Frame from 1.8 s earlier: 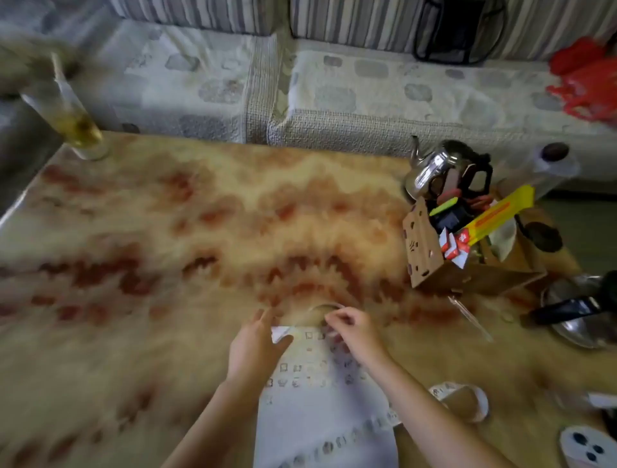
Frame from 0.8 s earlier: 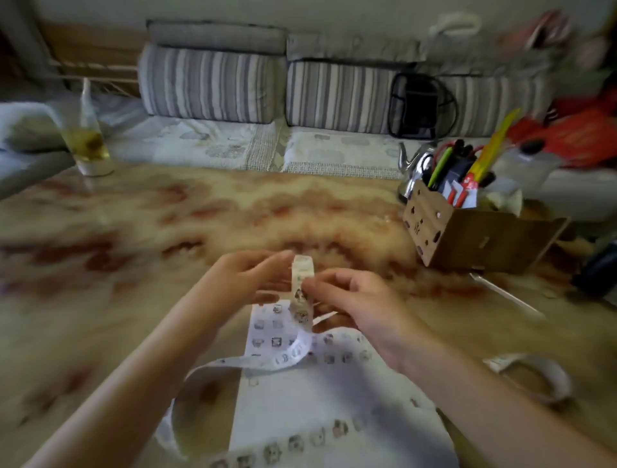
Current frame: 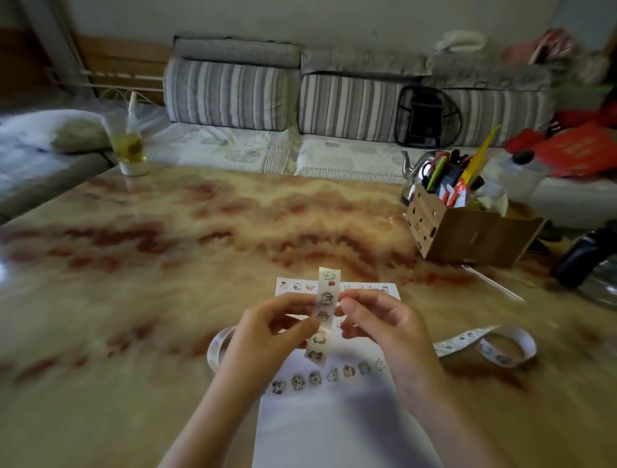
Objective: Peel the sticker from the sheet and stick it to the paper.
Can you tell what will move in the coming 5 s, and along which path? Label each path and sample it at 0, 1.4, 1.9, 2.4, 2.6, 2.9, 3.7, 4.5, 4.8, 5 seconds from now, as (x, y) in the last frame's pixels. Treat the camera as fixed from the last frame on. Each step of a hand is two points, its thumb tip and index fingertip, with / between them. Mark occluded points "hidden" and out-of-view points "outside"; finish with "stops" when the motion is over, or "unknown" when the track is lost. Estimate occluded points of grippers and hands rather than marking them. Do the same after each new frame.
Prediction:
long white sticker strip: (316, 355) (305, 377) (323, 377) (255, 315) (337, 339) (320, 337) (216, 329) (265, 367) stops
small round cartoon sticker: hidden hidden hidden hidden hidden hidden (229, 282) (263, 292) stops
small round cartoon sticker: hidden hidden hidden hidden hidden hidden (224, 302) (270, 312) stops
small round cartoon sticker: hidden hidden hidden hidden hidden hidden (218, 322) (278, 330) stops
small round cartoon sticker: hidden hidden hidden hidden hidden hidden (213, 344) (283, 350) stops
left hand: (318, 319)/(328, 303) (301, 306)/(302, 293) (316, 315)/(327, 316) (367, 341)/(361, 330) (332, 324)/(332, 320) (304, 309)/(303, 305) (226, 283)/(221, 278) (259, 293)/(264, 290) (262, 292)/(270, 290) (261, 294)/(270, 290)
right hand: (341, 304)/(336, 298) (459, 353)/(462, 339) (453, 330)/(461, 327) (350, 310)/(339, 308) (381, 307)/(379, 291) (383, 320)/(378, 313) (266, 295)/(247, 272) (270, 292)/(272, 286) (274, 291)/(272, 287) (271, 293)/(267, 290)

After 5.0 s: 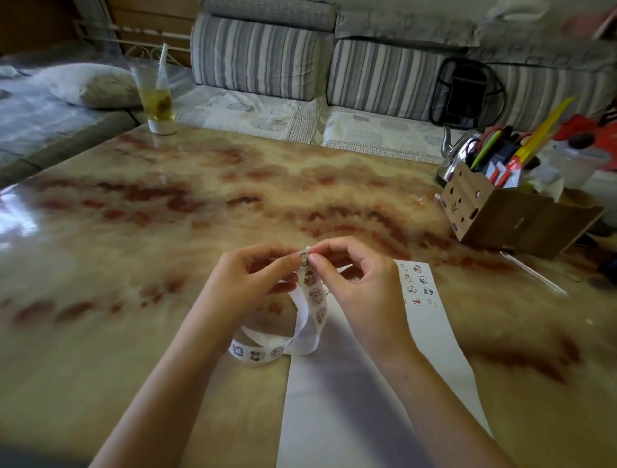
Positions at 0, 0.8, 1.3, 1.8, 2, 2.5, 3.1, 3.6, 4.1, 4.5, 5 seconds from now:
long white sticker strip: (304, 333) (307, 333) (310, 326) (314, 326) (314, 327) (312, 327) (313, 326) (313, 298) (293, 290) stops
small round cartoon sticker: (305, 259) (309, 263) (314, 265) (313, 277) (313, 284) (317, 280) (322, 276) (342, 259) (340, 279) (325, 298) (325, 303)
small round cartoon sticker: (309, 278) (314, 284) (323, 282) (326, 293) (325, 298) (327, 298) (324, 298) (322, 298) (306, 328) (295, 325) (299, 327)
small round cartoon sticker: (316, 296) (321, 303) (330, 299) (335, 309) (335, 314) hidden hidden (333, 312) (322, 338) (310, 336) (315, 338)
left hand: (300, 258)/(308, 255) (305, 263)/(313, 260) (305, 256)/(322, 269) (311, 254)/(323, 279) (316, 269)/(320, 286) (315, 270)/(323, 287) (313, 267)/(324, 281) (301, 276)/(306, 288) (297, 309)/(292, 323) (288, 309)/(293, 319) (291, 308)/(291, 321)
right hand: (311, 257)/(308, 254) (314, 260)/(314, 260) (323, 254)/(322, 259) (327, 270)/(319, 268) (322, 273)/(318, 274) (325, 279)/(319, 283) (329, 267)/(325, 274) (349, 257)/(345, 260) (348, 294)/(348, 296) (332, 301)/(333, 307) (333, 302)/(331, 308)

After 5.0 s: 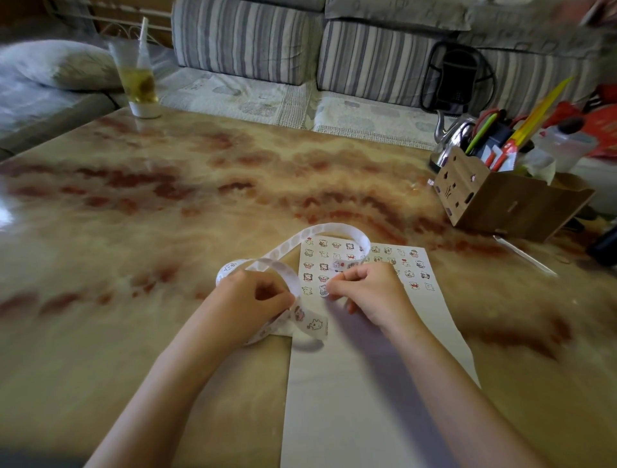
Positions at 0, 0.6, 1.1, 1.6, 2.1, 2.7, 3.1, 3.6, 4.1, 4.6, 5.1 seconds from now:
long white sticker strip: (287, 275) (289, 275) (288, 275) (287, 275) (288, 274) (288, 275) (288, 275) (302, 293) (296, 298) (298, 303) (299, 307)
small round cartoon sticker: (299, 314) (300, 313) (301, 313) (301, 313) (300, 311) (299, 312) (300, 310) (307, 295) (297, 268) (298, 269) (300, 274)
small round cartoon sticker: (315, 324) (316, 324) (316, 324) (317, 324) (316, 322) (316, 322) (316, 320) (319, 312) (298, 290) (302, 290) (301, 296)
left hand: (290, 295)/(291, 308) (292, 295)/(291, 309) (292, 295)/(290, 311) (291, 295)/(288, 312) (291, 295)/(284, 312) (290, 294)/(290, 310) (290, 293)/(290, 306) (288, 270)/(292, 284) (288, 241)/(295, 258) (291, 253)/(297, 266) (294, 255)/(302, 269)
right hand: (332, 288)/(330, 294) (330, 292)/(329, 295) (329, 290)/(327, 293) (332, 293)/(331, 298) (320, 280)/(341, 277) (330, 283)/(343, 279) (325, 284)/(343, 278) (324, 256)/(322, 263) (298, 275)/(311, 265) (300, 267)/(300, 262) (302, 269)/(303, 267)

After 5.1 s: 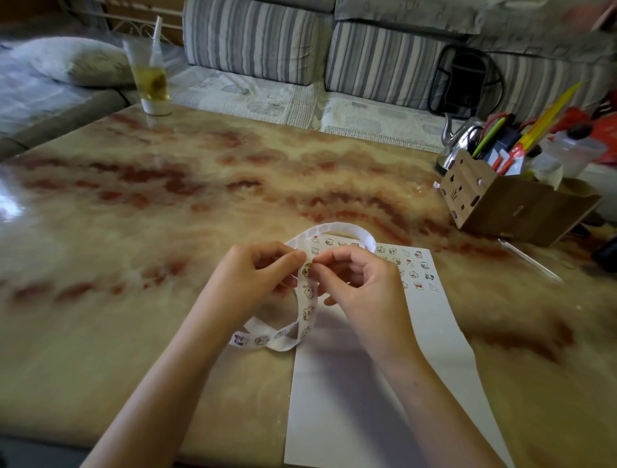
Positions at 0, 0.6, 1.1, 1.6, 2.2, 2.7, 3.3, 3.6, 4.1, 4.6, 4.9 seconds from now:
long white sticker strip: (306, 302) (302, 285) (302, 290) (302, 291) (303, 291) (304, 292) (305, 290) (307, 288) (311, 289) (317, 292) (317, 293)
small round cartoon sticker: (308, 270) (338, 263) (346, 289) stops
small round cartoon sticker: (308, 291) (304, 296) (303, 302) (305, 301) (305, 303) (305, 303) (306, 301) (309, 299) (313, 290) (320, 283) (318, 283)
small round cartoon sticker: (307, 314) (304, 317) (303, 323) (305, 323) (305, 324) (305, 324) (306, 323) (309, 321) (312, 311) (320, 303) (320, 302)
left hand: (302, 251)/(309, 266) (292, 259)/(297, 276) (293, 263)/(296, 280) (295, 263)/(298, 281) (297, 263)/(299, 280) (296, 263)/(298, 282) (297, 261)/(299, 281) (298, 261)/(303, 277) (302, 252)/(310, 266) (314, 258)/(322, 279) (314, 256)/(324, 276)
right hand: (310, 265)/(311, 263) (343, 263)/(343, 263) (350, 286)/(349, 289) (347, 284)/(346, 290) (348, 286)/(346, 292) (349, 284)/(357, 281) (339, 281)/(355, 280) (346, 281)/(358, 280) (319, 282)/(324, 277) (326, 277)/(327, 271) (323, 278)/(323, 273)

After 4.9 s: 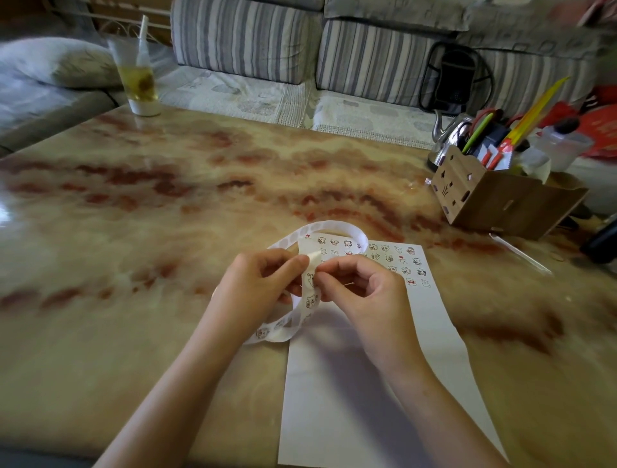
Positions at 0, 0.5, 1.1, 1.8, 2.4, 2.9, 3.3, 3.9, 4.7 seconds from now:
small round cartoon sticker: (309, 282) (312, 282) (313, 286) (358, 282) (353, 288) stops
left hand: (305, 255)/(315, 274) (304, 258)/(317, 280) (306, 261)/(312, 284) (293, 261)/(300, 283) (293, 261)/(300, 281) (294, 261)/(301, 281) (294, 262)/(301, 282) (293, 262)/(300, 282) (292, 249)/(301, 274)
right hand: (315, 276)/(314, 271) (316, 277)/(316, 271) (315, 281)/(319, 284) (363, 276)/(364, 279) (358, 284)/(358, 287) (355, 286)/(355, 288) (354, 286)/(362, 281) (354, 278)/(366, 277) (328, 272)/(329, 270)

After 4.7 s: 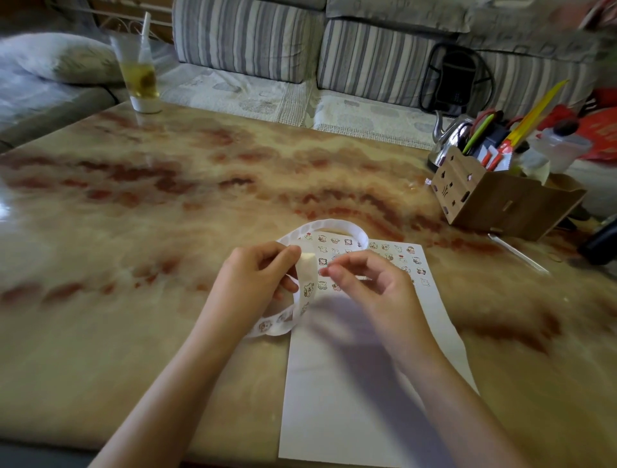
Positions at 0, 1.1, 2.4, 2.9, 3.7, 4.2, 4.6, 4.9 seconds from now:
long white sticker strip: (306, 282) (310, 293) stops
small round cartoon sticker: (308, 289) (311, 284) (325, 278) (375, 282) (370, 287) stops
left hand: (294, 246)/(302, 271) (308, 259)/(316, 280) (304, 260)/(309, 283) stops
right hand: (329, 269)/(330, 268) (315, 277)/(316, 273) (332, 275)/(332, 280) (381, 275)/(380, 278) (374, 282)/(372, 286) (369, 284)/(370, 286) (368, 285)/(369, 286) (364, 285)/(371, 285)

